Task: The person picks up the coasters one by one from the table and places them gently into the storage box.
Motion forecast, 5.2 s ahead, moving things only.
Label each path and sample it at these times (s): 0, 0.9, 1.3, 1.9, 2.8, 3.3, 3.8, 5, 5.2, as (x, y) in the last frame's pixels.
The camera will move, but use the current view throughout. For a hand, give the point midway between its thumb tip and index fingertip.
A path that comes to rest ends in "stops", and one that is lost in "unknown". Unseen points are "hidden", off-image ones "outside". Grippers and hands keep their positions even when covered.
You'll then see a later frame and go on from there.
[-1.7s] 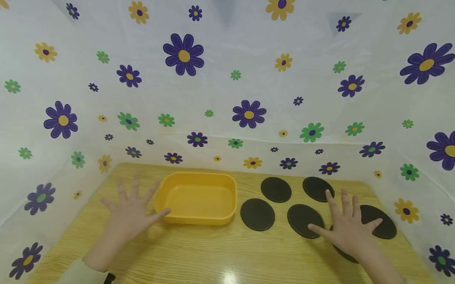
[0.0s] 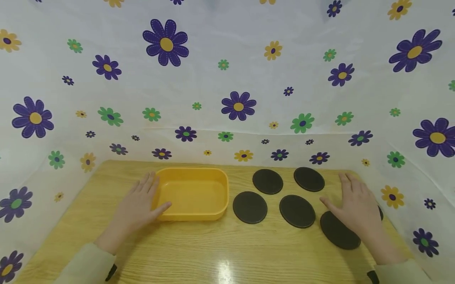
round black coaster: (364, 207) (364, 207) (364, 207) (364, 207) (363, 208) (355, 201) (340, 192) (288, 177) (270, 176)
right hand: (328, 184) (346, 186) (352, 189) (354, 197) (351, 197) (344, 191) (328, 185) (276, 173) (262, 171)

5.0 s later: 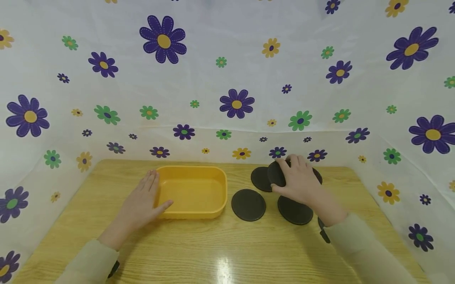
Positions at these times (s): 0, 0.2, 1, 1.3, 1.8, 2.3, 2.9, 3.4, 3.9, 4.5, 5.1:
round black coaster: (286, 175) (269, 174) (218, 174) (206, 182) (198, 191) (199, 196) stops
right hand: (274, 171) (261, 169) (210, 173) (199, 180) (191, 189) (192, 191) (193, 188) (201, 186) (223, 179) (261, 167) (282, 166)

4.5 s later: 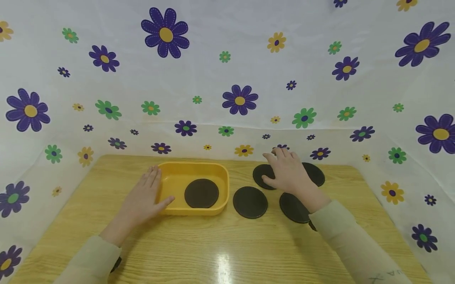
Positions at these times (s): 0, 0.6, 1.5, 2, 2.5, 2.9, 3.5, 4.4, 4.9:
round black coaster: (310, 174) (310, 174) (309, 174) (309, 174) (308, 175) (307, 175) (293, 171) (260, 168) (234, 169)
right hand: (264, 164) (284, 164) (301, 167) (300, 169) (299, 170) (297, 170) (283, 166) (251, 165) (226, 169)

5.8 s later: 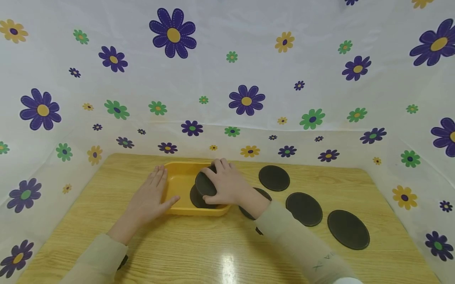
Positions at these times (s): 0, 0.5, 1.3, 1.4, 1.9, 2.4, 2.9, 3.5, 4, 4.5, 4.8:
round black coaster: (211, 181) (207, 189) (209, 193) stops
right hand: (205, 182) (200, 187) (205, 183) (206, 181) (223, 171) (244, 168) (257, 172) (262, 175) stops

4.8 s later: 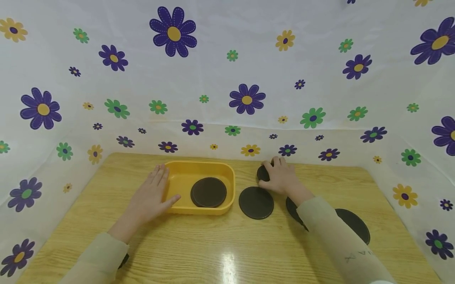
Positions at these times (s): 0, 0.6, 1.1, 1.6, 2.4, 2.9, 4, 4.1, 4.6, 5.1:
round black coaster: (272, 174) (252, 169) (227, 172) (212, 180) (211, 189) stops
right hand: (262, 171) (241, 168) (217, 173) (203, 181) (201, 187) (204, 185) (244, 191) (245, 194) (248, 201) (247, 202)

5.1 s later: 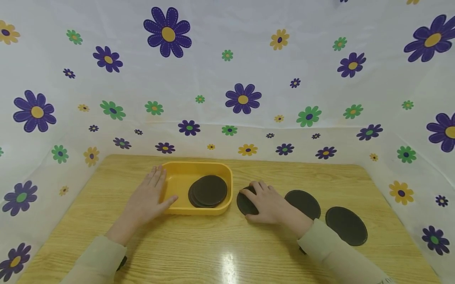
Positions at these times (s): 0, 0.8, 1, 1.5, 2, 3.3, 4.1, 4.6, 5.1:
round black coaster: (254, 201) (257, 198) (258, 187) (241, 175) (217, 177) (209, 189) stops
right hand: (243, 201) (247, 196) (247, 187) (232, 177) (209, 178) (200, 187) (207, 183) (225, 184) (247, 190)

